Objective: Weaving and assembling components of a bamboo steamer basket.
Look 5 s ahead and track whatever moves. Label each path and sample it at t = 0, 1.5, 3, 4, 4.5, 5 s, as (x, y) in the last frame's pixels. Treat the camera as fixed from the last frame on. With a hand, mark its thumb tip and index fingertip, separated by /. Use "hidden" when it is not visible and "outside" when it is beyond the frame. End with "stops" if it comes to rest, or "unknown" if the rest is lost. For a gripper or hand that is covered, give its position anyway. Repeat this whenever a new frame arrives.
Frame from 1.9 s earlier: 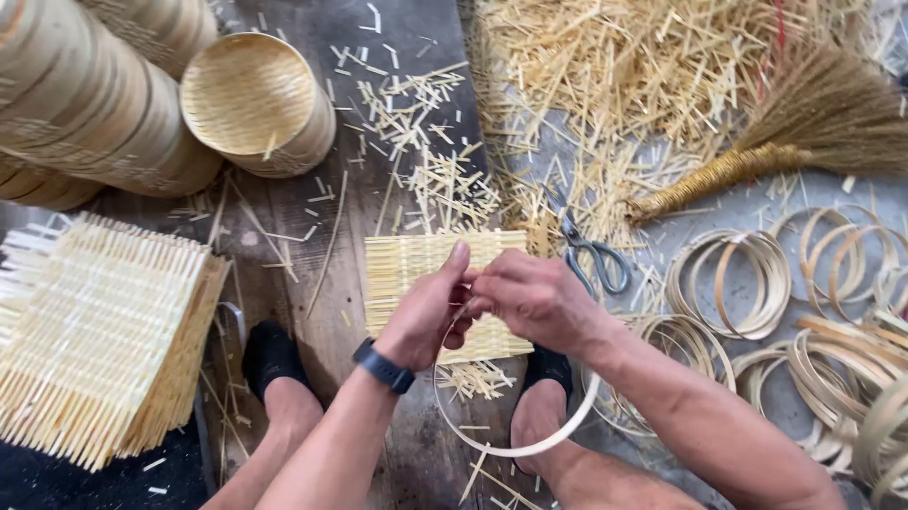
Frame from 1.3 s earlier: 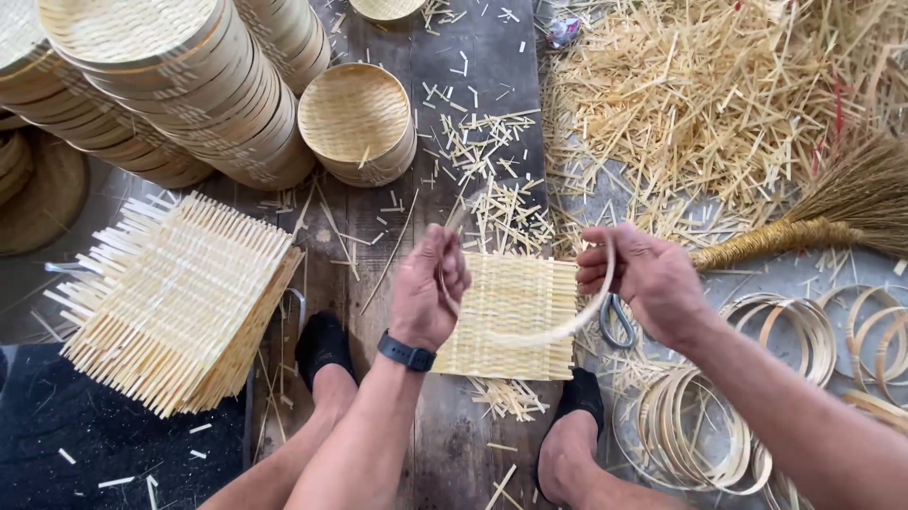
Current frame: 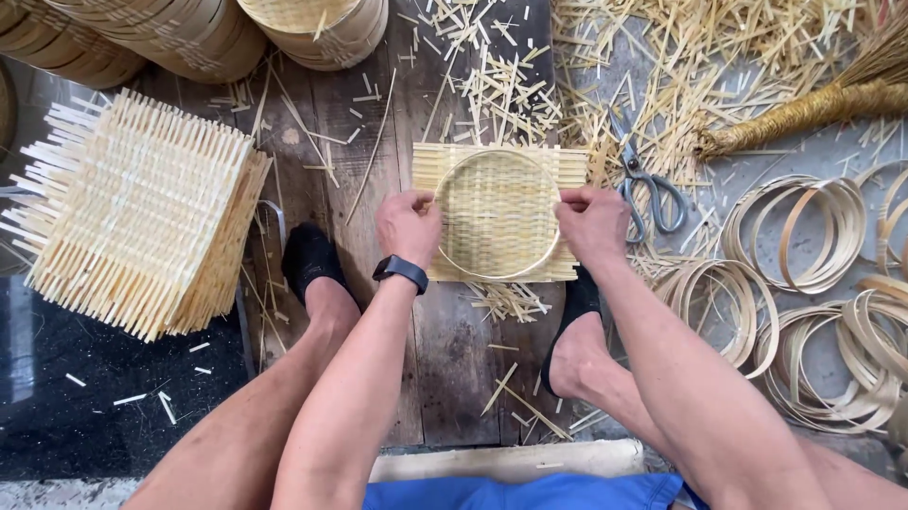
woven bamboo mat: (499, 213) (499, 213) (505, 192) (549, 207) (552, 196) (544, 200)
large gray scissors: (637, 177) (637, 177) (637, 177) (621, 194) (608, 226) (595, 217)
left hand: (437, 202)/(428, 199) (432, 220)/(423, 216) (485, 142)/(485, 158) (530, 230)/(489, 171) (535, 241)/(499, 168) (531, 253)/(519, 172)
right hand: (560, 204)/(564, 195) (552, 216)/(557, 206) (525, 142)/(516, 148) (618, 243)/(641, 217) (601, 249)/(629, 233) (612, 226)/(627, 221)

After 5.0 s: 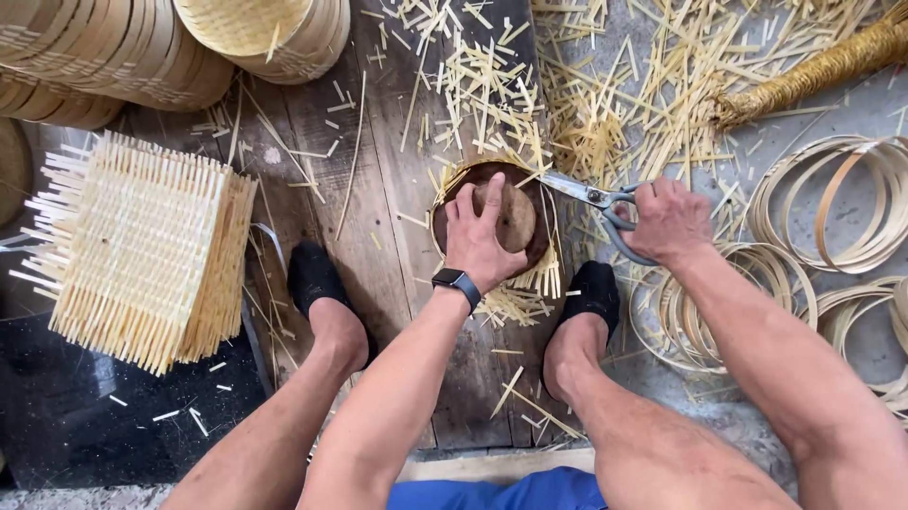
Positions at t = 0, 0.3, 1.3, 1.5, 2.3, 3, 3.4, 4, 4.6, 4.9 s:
thin bamboo hoop: (491, 221) (489, 224) (487, 222) (491, 226) (494, 223) (491, 215) (494, 221) (497, 225) (515, 230) (514, 223)
round wooden mold with knob: (494, 220) (490, 222) (489, 223) (492, 226) (494, 223) (491, 214) (495, 220) (499, 224) (512, 236) (511, 229)
large gray scissors: (602, 201) (600, 201) (592, 190) (574, 187) (576, 184) (594, 184) (597, 194) (592, 191) (644, 160) (644, 160)
left hand: (523, 252)/(498, 170) (514, 258)/(504, 174) (504, 271)/(512, 189) (490, 277)/(525, 202) (514, 260)/(512, 187) (526, 240)/(478, 165) (510, 259)/(511, 179) (503, 267)/(525, 192) (507, 150)/(498, 168) (518, 160)/(505, 163)
right hand: (622, 209)/(642, 201) (619, 206)/(641, 205) (606, 205)/(640, 191) (587, 203)/(623, 183) (583, 203)/(622, 175) (624, 198)/(640, 192) (623, 202)/(640, 204) (601, 216)/(635, 200) (562, 204)/(568, 195) (559, 197)/(566, 197)

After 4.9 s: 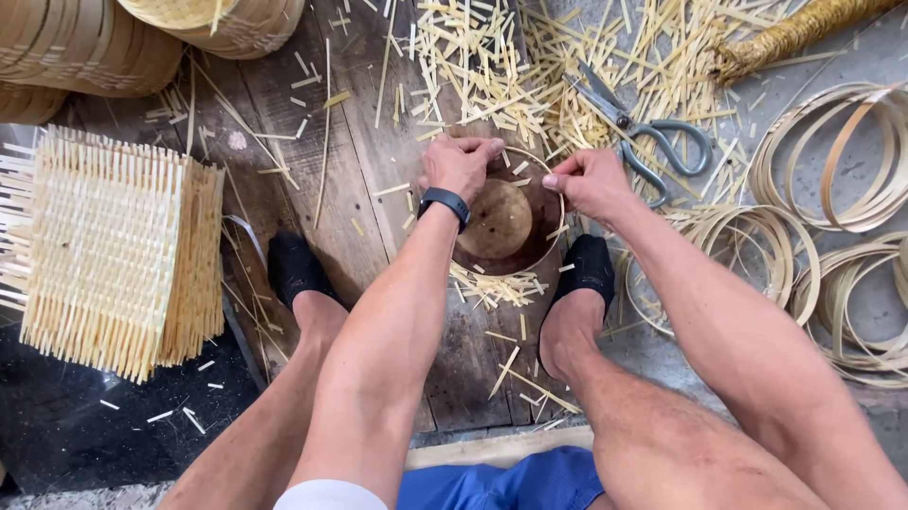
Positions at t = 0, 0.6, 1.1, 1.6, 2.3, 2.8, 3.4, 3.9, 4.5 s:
thin bamboo hoop: (501, 211) (506, 215) (499, 206) (485, 205) (494, 194) (442, 200) outside outside (184, 1)
woven bamboo mat: hidden hidden hidden hidden (494, 195) (442, 200) outside outside (184, 7)
round wooden mold with knob: (498, 217) (503, 215) (497, 206) (502, 205) (556, 215) (621, 202) (611, 210) (621, 214) (474, 215)
left hand: (501, 145)/(487, 149) (454, 215)/(447, 213) (479, 250)/(480, 240) (457, 227)/(435, 187) (441, 169)/(454, 176) (519, 205)/(467, 161) (239, 24)/(259, 2) (245, 32)/(249, 7) (422, 213)/(411, 187)
right hand: (545, 181)/(553, 181) (562, 224)/(565, 222) (542, 237)/(541, 243) (501, 246)/(552, 153) (591, 202)/(557, 209) (670, 202)/(619, 185) (657, 210)/(619, 196) (663, 214)/(629, 199) (533, 208)/(514, 215)

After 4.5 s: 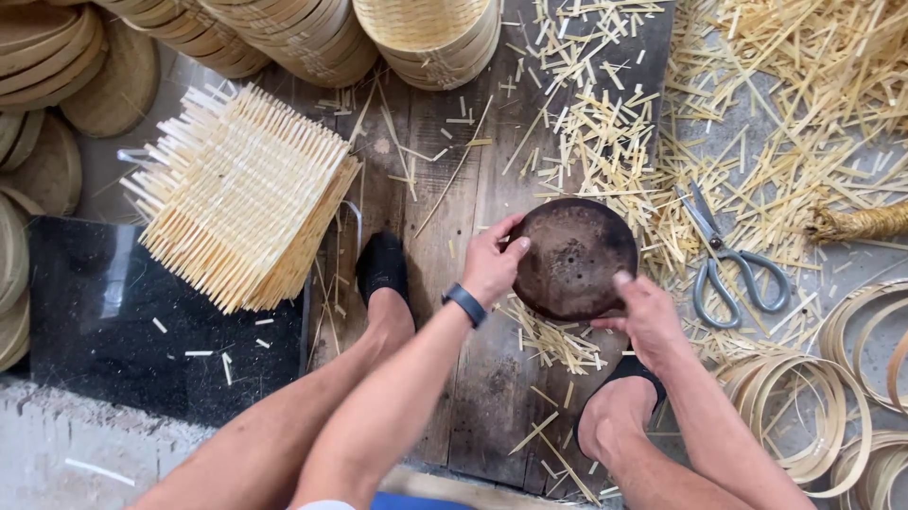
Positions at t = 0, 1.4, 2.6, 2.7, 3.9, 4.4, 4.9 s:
woven bamboo mat: (238, 193) (576, 246) (566, 244) stops
thin bamboo hoop: hidden hidden (784, 216) (721, 232) (623, 342) (602, 316) (610, 244)
left hand: (528, 241)/(523, 216) (511, 243)/(500, 231) (642, 225)/(650, 202) (636, 206)/(658, 198) (602, 210)/(608, 272) (570, 231)/(549, 259) (519, 198)/(532, 221)
right hand: (634, 272)/(608, 272) (624, 269)/(631, 251) (715, 306)/(718, 293) (652, 314)/(668, 289) (626, 264)/(631, 254) (672, 255)/(686, 292) (722, 250)/(668, 266)

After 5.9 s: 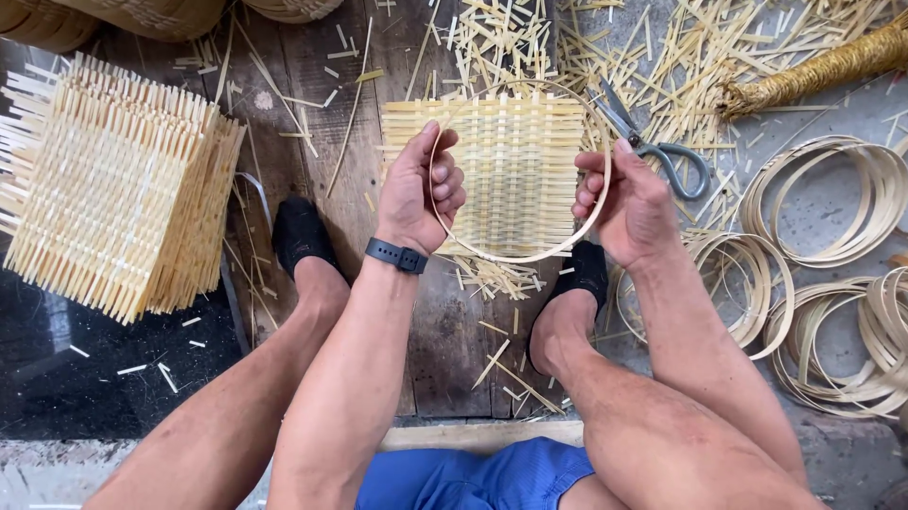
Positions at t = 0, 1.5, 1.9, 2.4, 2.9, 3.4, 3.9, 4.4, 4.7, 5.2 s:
woven bamboo mat: (482, 176) (482, 176) (482, 176) (482, 176) (501, 182) (503, 180) (503, 173) (494, 175) (487, 190) (490, 176)
thin bamboo hoop: (519, 170) (487, 192) (485, 192) (486, 203) (497, 189) (502, 190) (500, 182) (494, 183) (486, 190) (490, 180)
left hand: (429, 127)/(447, 144) (420, 188)/(416, 184) (420, 190)/(412, 185) (423, 198)/(417, 194) (495, 121)/(498, 112) (492, 127)/(496, 114) (490, 118)/(491, 115) (484, 111)/(492, 109) (481, 114)/(478, 133) (506, 163)/(494, 117)
right hand: (625, 141)/(586, 165) (552, 182)/(561, 170) (548, 187)/(557, 176) (547, 202)/(558, 187) (485, 263)/(486, 276) (497, 249)/(499, 240) (486, 247)/(481, 268) (502, 138)/(508, 113) (508, 116)/(504, 118) (763, 84)/(761, 111)

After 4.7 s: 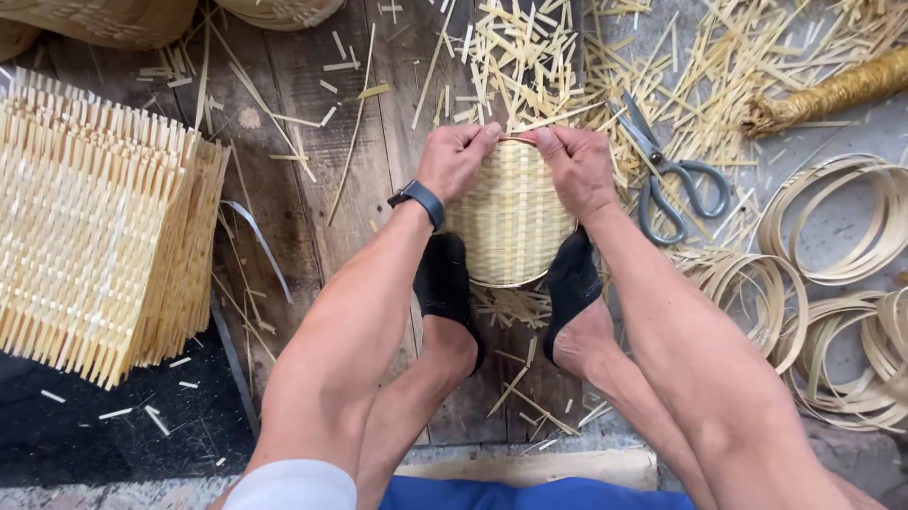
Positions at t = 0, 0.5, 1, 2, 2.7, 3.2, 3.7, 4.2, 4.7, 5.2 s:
round wooden mold with knob: hidden hidden (530, 220) (540, 201) (543, 206) (543, 213) stops
large gray scissors: (663, 167) (663, 167) (659, 163) (648, 230) (621, 186) (625, 188) (624, 183) (622, 180) (640, 169) (629, 182)
woven bamboo mat: (508, 210) (518, 204) (526, 212) (541, 200) (540, 204) (539, 211) stops
thin bamboo hoop: (508, 211) (518, 207) (530, 223) (540, 203) (543, 206) (542, 212) stops
left hand: (501, 129)/(496, 147) (537, 190)/(523, 139) (534, 293)/(560, 272) (601, 211)/(514, 159) (590, 224)/(525, 164) (569, 250)/(557, 172) (580, 250)/(556, 162) (563, 257)/(565, 172) (582, 242)/(534, 162) (586, 243)/(543, 168)
right hand: (535, 135)/(528, 134) (829, 108)/(817, 132) (661, 214)/(680, 194) (634, 258)/(679, 234) (630, 201)/(668, 200) (653, 203)/(669, 196) (660, 199)/(669, 198) (655, 189)/(672, 196) (643, 199)/(683, 192) (660, 197)/(679, 193)

